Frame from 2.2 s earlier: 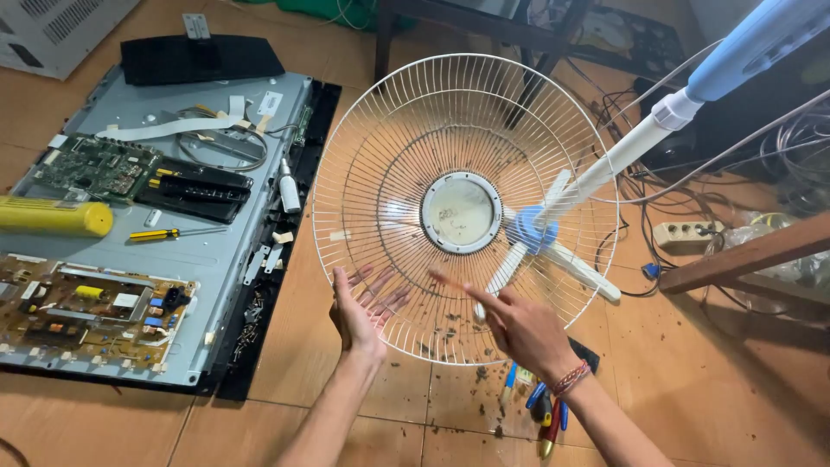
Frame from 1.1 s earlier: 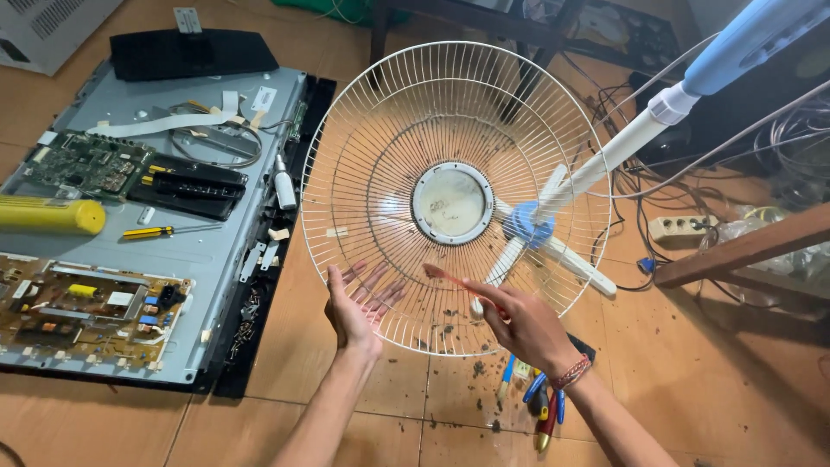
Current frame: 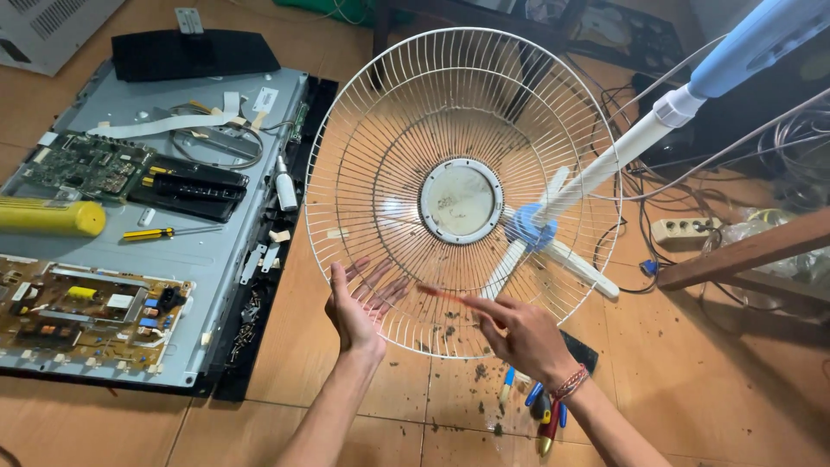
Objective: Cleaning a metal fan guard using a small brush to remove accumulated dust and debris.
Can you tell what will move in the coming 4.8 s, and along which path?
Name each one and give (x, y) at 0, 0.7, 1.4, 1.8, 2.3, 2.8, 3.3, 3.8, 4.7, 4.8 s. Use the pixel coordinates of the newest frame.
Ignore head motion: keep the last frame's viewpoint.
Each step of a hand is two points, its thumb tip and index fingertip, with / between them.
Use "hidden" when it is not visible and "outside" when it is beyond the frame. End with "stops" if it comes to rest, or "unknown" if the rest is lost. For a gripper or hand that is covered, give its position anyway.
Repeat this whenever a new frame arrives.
white wire fan guard: (462, 200) (456, 204) (452, 204) (450, 197) (456, 204) (445, 194) (464, 196) (463, 191) (475, 197) (471, 199)
orange toothbrush: (454, 298) (455, 312) (466, 302) (467, 294) (462, 310) (446, 317) (433, 320) (467, 269) (456, 283) (450, 293)
right hand: (483, 315)/(460, 299) (477, 327)/(463, 315) (487, 316)/(470, 303) (483, 313)/(469, 294) (475, 328)/(462, 309) (469, 332)/(453, 316) (462, 332)/(439, 324) (490, 294)/(472, 274) (472, 306)/(460, 287) (468, 314)/(454, 294)

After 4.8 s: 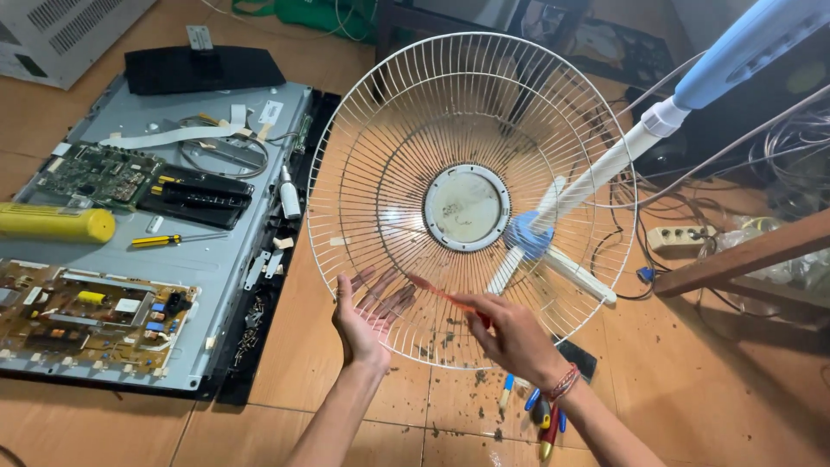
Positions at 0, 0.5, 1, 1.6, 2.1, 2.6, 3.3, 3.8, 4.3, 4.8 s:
white wire fan guard: (467, 206) (471, 206) (477, 213) (471, 195) (462, 215) (460, 212) (456, 211) (456, 215) (447, 205) (449, 209)
orange toothbrush: (447, 297) (465, 266) (436, 295) (433, 343) (453, 353) (468, 293) (461, 296) (462, 317) (458, 324) (463, 306)
left hand: (338, 279)/(370, 267) (338, 274)/(370, 271) (349, 282)/(379, 272) (346, 281)/(374, 266) (349, 247)/(372, 241) (330, 257)/(363, 255) (331, 268)/(366, 261) stops
right hand: (465, 317)/(451, 299) (484, 289)/(469, 266) (452, 317)/(437, 295) (473, 342)/(456, 332) (495, 349)/(473, 336) (489, 312)/(472, 286) (481, 317)/(469, 295) (486, 331)/(470, 315) (487, 335)/(467, 319) (486, 322)/(468, 302)

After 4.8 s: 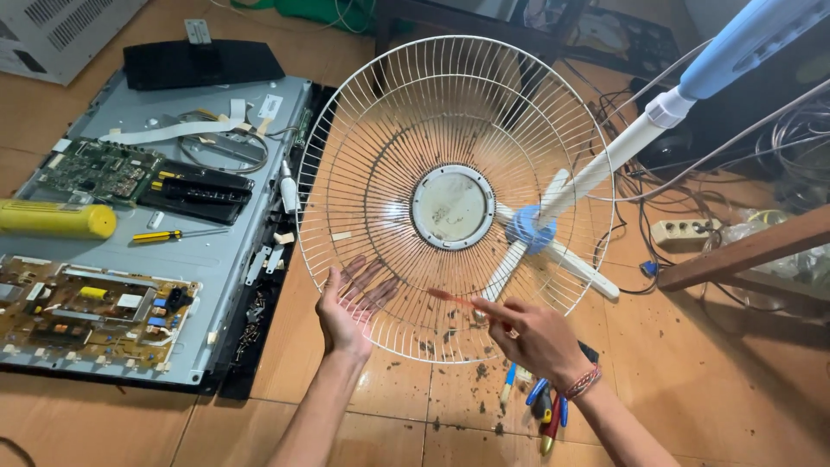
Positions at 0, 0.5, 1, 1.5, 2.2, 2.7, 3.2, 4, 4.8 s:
orange toothbrush: (467, 304) (439, 324) (442, 312) (434, 323) (463, 280) (445, 301) (455, 276) (456, 273) (465, 270)
left hand: (332, 269)/(365, 258) (335, 274)/(368, 262) (338, 275)/(369, 261) (336, 276)/(367, 264) (338, 274)/(366, 265) (339, 275)/(366, 265) (344, 280)/(371, 271) stops
right hand: (490, 320)/(472, 300) (467, 337)/(444, 320) (466, 328)/(447, 308) (467, 337)/(445, 322) (486, 301)/(468, 280) (471, 317)/(447, 294) (477, 299)/(461, 273) (475, 297)/(458, 270) (483, 293)/(469, 266)

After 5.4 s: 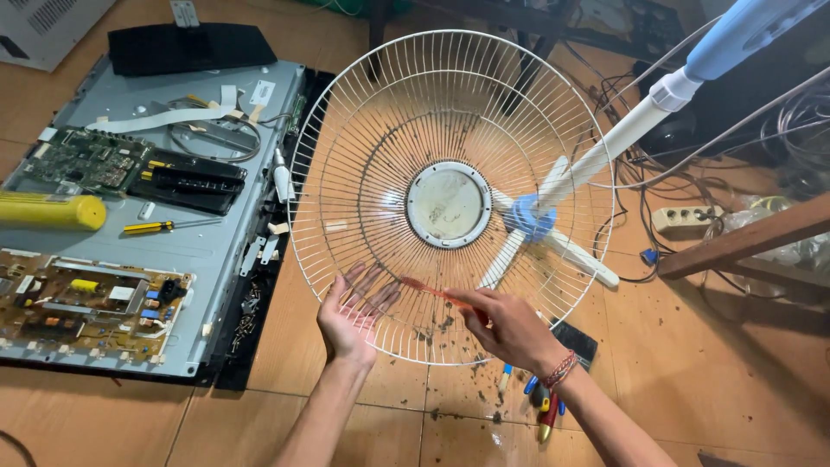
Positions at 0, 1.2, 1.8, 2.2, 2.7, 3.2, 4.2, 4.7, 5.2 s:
white wire fan guard: (449, 204) (449, 205) (429, 211) (375, 275) (388, 283) (421, 330) stops
orange toothbrush: (442, 294) (457, 269) (446, 278) (417, 301) (421, 306) (410, 307) (410, 339) stops
left hand: (335, 273)/(359, 264) (335, 274)/(359, 263) (321, 275)/(341, 266) (297, 332)/(313, 322) (301, 334)/(304, 335) (358, 368)/(356, 342) unknown
right hand: (465, 309)/(445, 289) (478, 283)/(464, 262) (466, 295)/(457, 266) (434, 312)/(431, 310) (420, 318)/(422, 315) (406, 340)/(407, 329) unknown

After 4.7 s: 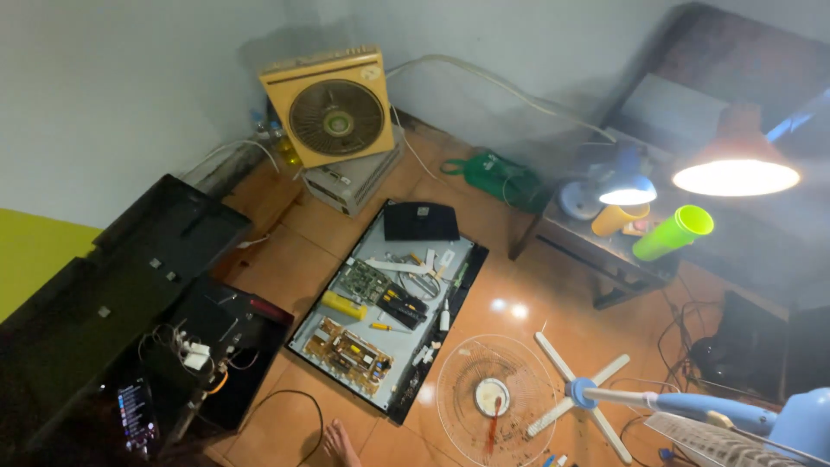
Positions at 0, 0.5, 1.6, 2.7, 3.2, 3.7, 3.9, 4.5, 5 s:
yellow box fan: (332, 110) (332, 110) (419, 268) (404, 281) (391, 286) (387, 286) (388, 290) (356, 276) (356, 276)

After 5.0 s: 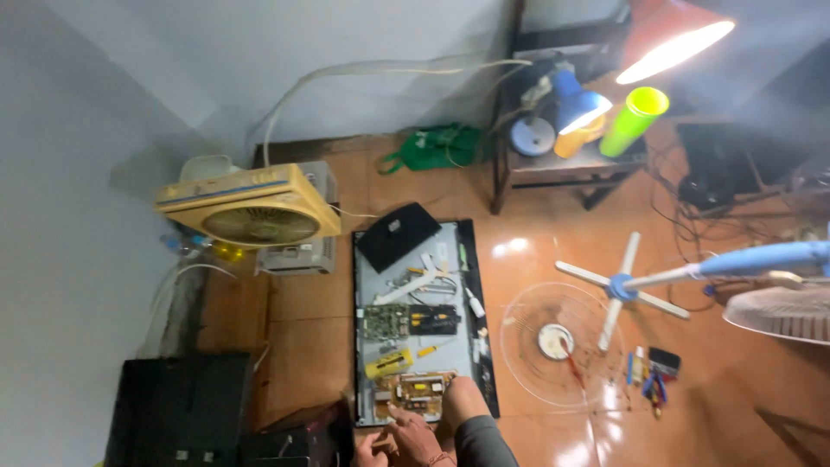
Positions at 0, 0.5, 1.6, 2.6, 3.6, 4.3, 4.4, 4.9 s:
white wire fan guard: (558, 342) (558, 342) (558, 342) (441, 222) (475, 209) stops
orange toothbrush: (572, 362) (572, 362) (451, 339) (458, 280) (447, 297) (438, 286) (444, 298) (463, 292)
left hand: (382, 452)/(385, 437) (390, 459)/(392, 449) (397, 340)/(403, 294) (322, 271)/(341, 270) (325, 254)/(359, 259) stops
right hand: (394, 448)/(389, 431) (405, 464)/(398, 449) (439, 332)/(449, 326) (461, 289)/(451, 269) (454, 311)/(440, 305) (441, 298)/(428, 290) (448, 306)/(436, 302) (466, 303)/(453, 295)

